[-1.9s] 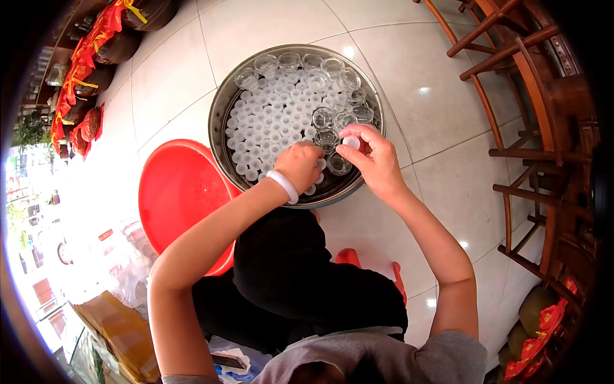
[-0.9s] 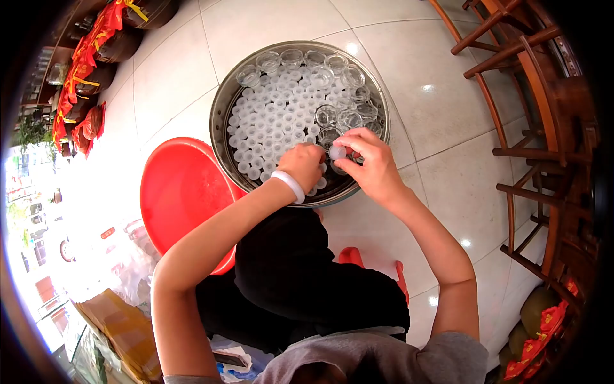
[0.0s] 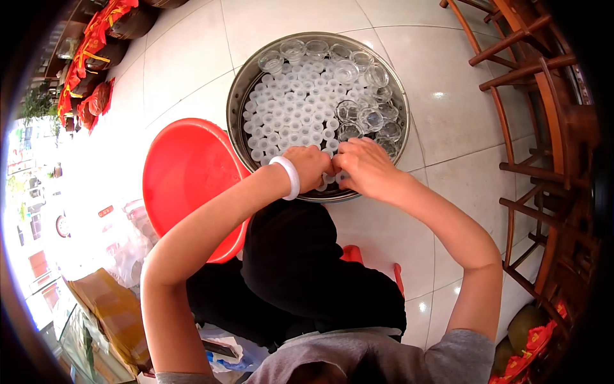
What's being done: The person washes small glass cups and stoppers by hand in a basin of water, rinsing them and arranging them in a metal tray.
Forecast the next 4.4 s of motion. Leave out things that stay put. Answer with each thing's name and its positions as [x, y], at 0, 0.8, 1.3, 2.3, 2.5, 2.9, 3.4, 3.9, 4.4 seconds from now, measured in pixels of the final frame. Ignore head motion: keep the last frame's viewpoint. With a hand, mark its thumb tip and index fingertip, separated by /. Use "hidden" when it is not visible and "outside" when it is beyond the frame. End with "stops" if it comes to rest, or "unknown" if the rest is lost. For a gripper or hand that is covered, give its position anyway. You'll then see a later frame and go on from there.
small white plastic stopper: [341, 178] [337, 165] hidden hidden hidden hidden hidden hidden hidden
small clear glass cup: hidden hidden hidden hidden hidden hidden hidden [190, 201] [180, 217]
left hand: [318, 183]/[329, 176] [321, 176]/[323, 171] [336, 182]/[344, 180] [183, 221]/[184, 219] [180, 218]/[181, 216] [177, 213]/[179, 211] [179, 211]/[182, 210] [195, 216]/[180, 195] [184, 230]/[172, 208]
right hand: [346, 181]/[343, 172] [346, 175]/[343, 164] [363, 151]/[364, 147] [216, 186]/[215, 179] [236, 185]/[236, 178] [249, 211]/[249, 206] [233, 227]/[235, 220] [187, 189]/[188, 195] [166, 201]/[171, 208]

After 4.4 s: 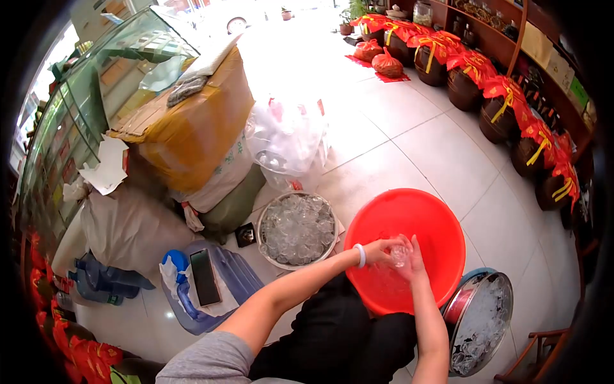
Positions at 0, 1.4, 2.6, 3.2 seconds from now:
small clear glass cup: [400, 253] [433, 253] [499, 336] [494, 333]
left hand: [396, 264]/[405, 243] [393, 242]/[397, 238] [393, 247]/[393, 242] [394, 249]/[395, 243]
right hand: [412, 236]/[401, 239] [438, 238]/[429, 240] [491, 338]/[503, 334] [487, 335]/[500, 331]

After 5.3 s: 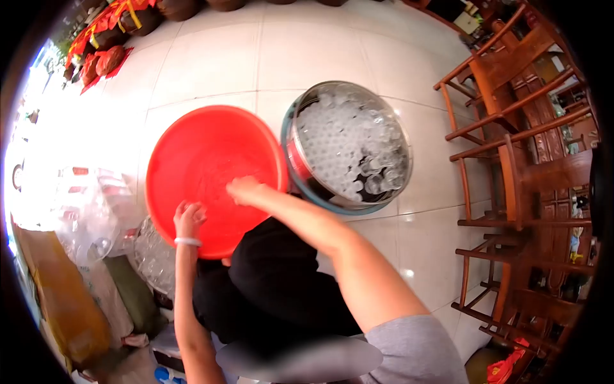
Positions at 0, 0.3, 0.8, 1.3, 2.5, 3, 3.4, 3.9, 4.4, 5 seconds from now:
small clear glass cup: hidden [199, 174] [226, 180] hidden [236, 185] [214, 174] [202, 171] [323, 104] [362, 108] [359, 111]
small clear glass cup: [196, 214] [200, 211] [200, 213] hidden [198, 210] [186, 205] [178, 204] [197, 202] [311, 106] [319, 99]
left hand: [193, 202]/[188, 196] [191, 200]/[195, 199] [195, 198]/[200, 199] [194, 201]/[194, 197] [203, 220]/[198, 212] [186, 208]/[188, 201] [182, 207]/[185, 203] [204, 202]/[192, 190] [313, 117]/[310, 95] [317, 110]/[320, 102]
right hand: [231, 195]/[229, 187] [195, 170]/[192, 168] [221, 167]/[218, 160] [228, 180]/[227, 173] [237, 184]/[235, 179] [203, 174]/[203, 177] [204, 188]/[199, 184] [314, 114]/[312, 95] [357, 118]/[359, 102] [357, 117]/[359, 102]

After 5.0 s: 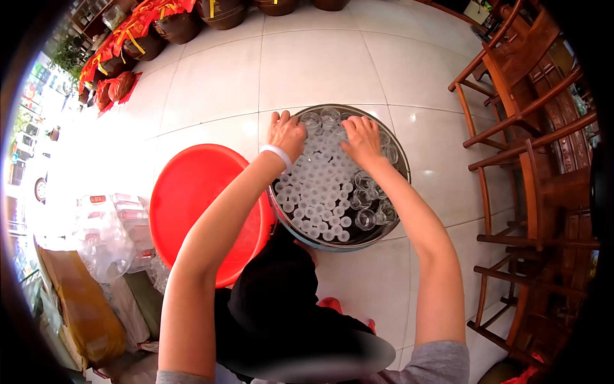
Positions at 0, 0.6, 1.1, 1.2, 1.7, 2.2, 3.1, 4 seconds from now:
left hand: [296, 142]/[298, 132] [294, 138]/[295, 133] [285, 149]/[281, 129] [259, 154]/[254, 139] [226, 223]/[226, 220] [246, 217]/[246, 206] [247, 239]/[249, 230] [233, 242]/[244, 247]
right hand: [344, 142]/[344, 127] [344, 146]/[346, 127] [378, 143]/[385, 131] [396, 146]/[402, 137] [230, 232]/[228, 224] [225, 236]/[225, 231] [226, 227]/[226, 223] [219, 231]/[224, 219]

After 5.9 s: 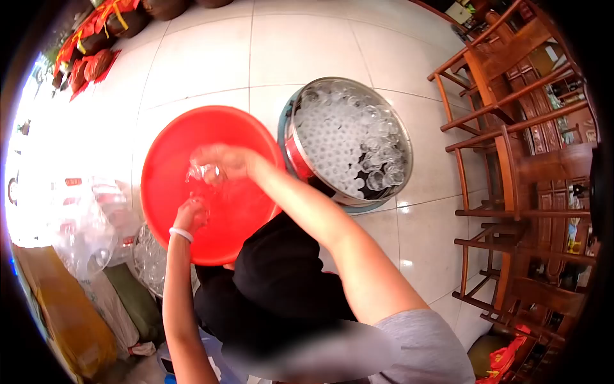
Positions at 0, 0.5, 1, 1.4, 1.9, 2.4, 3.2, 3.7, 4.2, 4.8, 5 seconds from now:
small clear glass cup: [204, 173] [219, 183] [231, 192] hidden hidden hidden hidden [223, 182] [227, 185] [223, 177] [230, 183]
small clear glass cup: [200, 204] [199, 202] [198, 201] [211, 201] [208, 199] hidden hidden [200, 199] [196, 202] [183, 177] [194, 193]
small clear glass cup: [199, 217] [198, 215] [198, 213] [202, 212] [199, 206] hidden hidden hidden hidden [174, 201] [179, 205]
left hand: [201, 205]/[202, 202] [203, 213]/[202, 212] [195, 193]/[199, 196] [204, 192]/[212, 194] [192, 186]/[198, 192] [201, 183]/[196, 182] [194, 201]/[195, 190] [202, 195]/[204, 190] [198, 197]/[197, 193] [176, 177]/[183, 175] [197, 196]/[195, 190]
right hand: [203, 185]/[200, 177] [231, 184]/[231, 178] [228, 199]/[229, 191] [211, 214]/[208, 188] [208, 209]/[206, 192] [205, 213]/[202, 192] [219, 175]/[228, 175] [215, 174]/[222, 173] [228, 184]/[227, 173] [219, 176]/[218, 167] [227, 193]/[226, 181]

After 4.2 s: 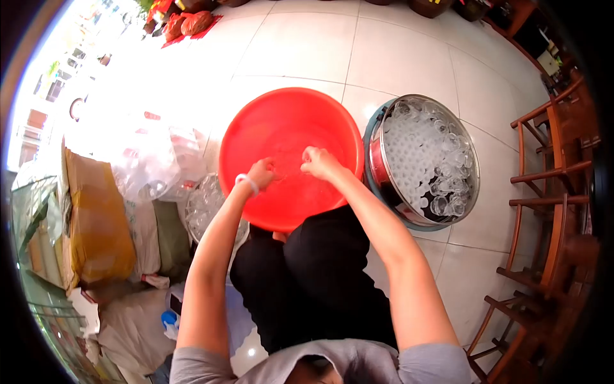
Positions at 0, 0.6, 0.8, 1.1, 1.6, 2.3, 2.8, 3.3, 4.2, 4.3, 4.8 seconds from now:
small clear glass cup: [307, 163] [310, 152] [311, 162] [333, 146] [450, 147] [450, 151] [465, 146] [465, 146] hidden hidden hidden
small clear glass cup: [272, 169] [270, 142] [273, 161] [273, 163] [298, 158] [299, 150] [336, 156] [296, 139] [437, 127] [437, 132] [434, 137]
small clear glass cup: hidden [254, 159] [257, 166] [260, 173] [281, 171] [284, 154] [322, 170] [259, 149] [291, 171] [298, 170] [399, 122]
left hand: [276, 166]/[275, 162] [264, 140]/[270, 140] [275, 164]/[275, 158] [276, 164]/[274, 157] [302, 165]/[294, 148] [305, 161]/[295, 144] [348, 161]/[341, 159] [258, 129]/[271, 137] [304, 170]/[301, 167] [310, 170]/[306, 166] [401, 135]/[401, 111]
right hand: [307, 163]/[309, 154] [305, 151]/[306, 143] [304, 170]/[306, 160] [316, 154]/[323, 126] [440, 155]/[446, 139] [440, 156]/[444, 146] [337, 179]/[340, 130] [288, 153]/[295, 137] [429, 130]/[432, 117] [432, 139]/[437, 123] [432, 142]/[432, 135]

